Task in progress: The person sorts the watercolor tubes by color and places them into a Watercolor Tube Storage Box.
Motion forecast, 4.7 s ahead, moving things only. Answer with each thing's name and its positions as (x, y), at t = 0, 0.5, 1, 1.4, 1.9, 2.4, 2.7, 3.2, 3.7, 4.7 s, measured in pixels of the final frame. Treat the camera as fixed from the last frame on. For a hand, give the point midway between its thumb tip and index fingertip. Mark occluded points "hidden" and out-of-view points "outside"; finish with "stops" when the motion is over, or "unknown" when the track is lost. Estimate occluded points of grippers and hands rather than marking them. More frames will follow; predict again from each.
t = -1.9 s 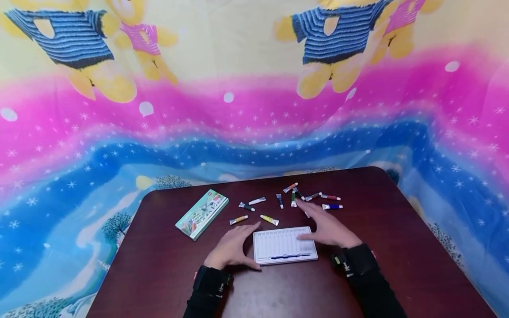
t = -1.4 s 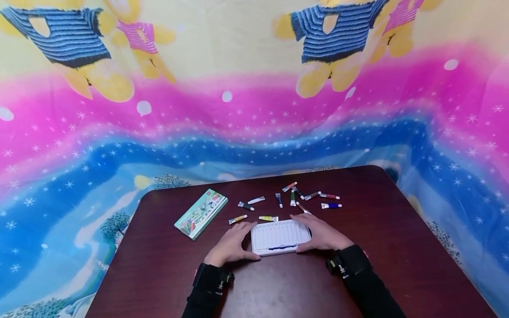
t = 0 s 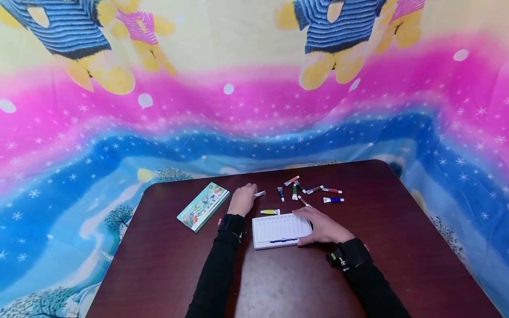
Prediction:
white watercolor tube: (258, 194) (257, 188) (240, 195) (243, 203) (238, 204) (238, 202) (241, 205) (255, 220) (257, 225) (257, 228)
left hand: (256, 196) (255, 186) (242, 191) (248, 202) (246, 202) (241, 197) (246, 203) (258, 220) (261, 223) (262, 228)

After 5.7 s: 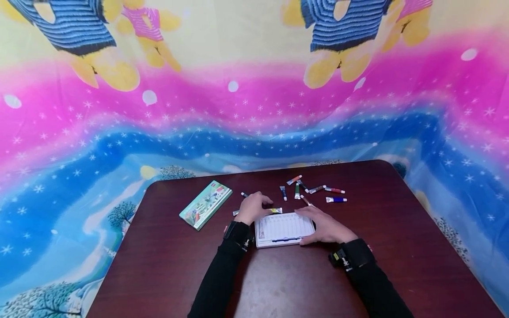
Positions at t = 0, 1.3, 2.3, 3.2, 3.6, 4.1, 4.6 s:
lemon yellow watercolor tube: (274, 210) (251, 192) (234, 192) (252, 212) (261, 222) (264, 226) (265, 228)
left hand: (272, 208) (255, 192) (237, 187) (255, 211) (264, 221) stops

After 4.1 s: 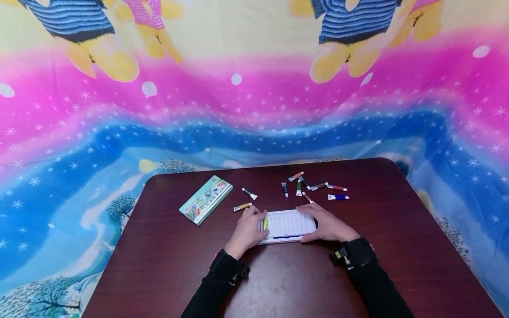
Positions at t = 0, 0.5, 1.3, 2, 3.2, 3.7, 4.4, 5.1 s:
ochre yellow watercolor tube: (243, 207) (243, 207) (243, 207) (245, 206) (244, 196) (251, 193) (252, 193) (255, 195)
left hand: (268, 221) (268, 220) (268, 220) (249, 205) (249, 191) (254, 192) (255, 193) (258, 196)

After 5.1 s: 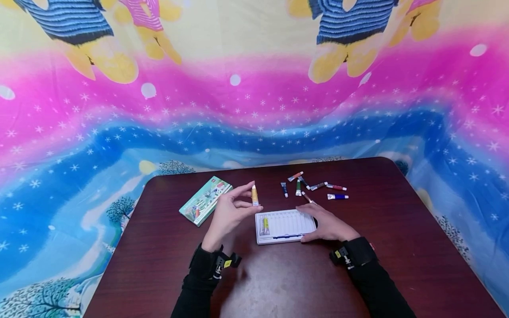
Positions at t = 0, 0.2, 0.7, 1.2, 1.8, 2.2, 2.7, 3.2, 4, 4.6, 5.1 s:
ochre yellow watercolor tube: (254, 195) (255, 195) (264, 211) (269, 222) stops
orange watercolor tube: (296, 176) (296, 176) (296, 176) (296, 176) (296, 176) (296, 176) (296, 176) (296, 176) (295, 176) (291, 176) (284, 175)
left hand: (258, 196) (259, 196) (268, 211) (273, 223) (275, 224) (276, 224) (269, 228) stops
right hand: (299, 224) (299, 224) (299, 224) (299, 224) (299, 224) (298, 224) (299, 224) (299, 225) (298, 174) (291, 177) (281, 175)

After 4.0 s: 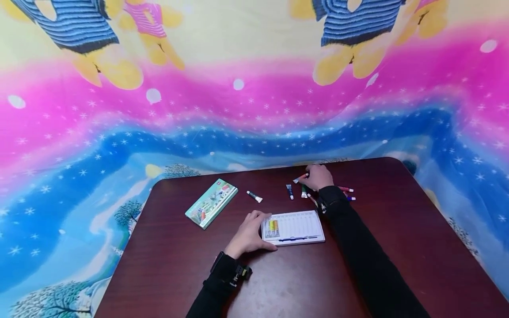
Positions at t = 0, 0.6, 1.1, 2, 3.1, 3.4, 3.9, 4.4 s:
orange watercolor tube: (301, 178) (297, 178) (289, 177) (296, 181) (281, 219) (279, 224) stops
right hand: (303, 175) (296, 178) (286, 177) (297, 173) (281, 215) (278, 222) stops

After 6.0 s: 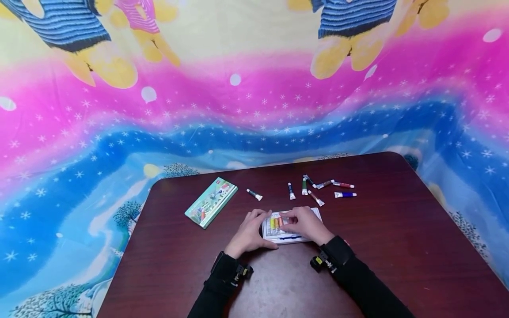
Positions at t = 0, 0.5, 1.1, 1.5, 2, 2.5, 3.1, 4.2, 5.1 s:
red watercolor tube: (344, 185) (344, 185) (344, 185) (344, 185) (344, 185) (344, 185) (344, 185) (353, 190) (352, 173)
right hand: (280, 223) (281, 226) (283, 227) (283, 226) (283, 228) (298, 215) (343, 190) (351, 189) (357, 166)

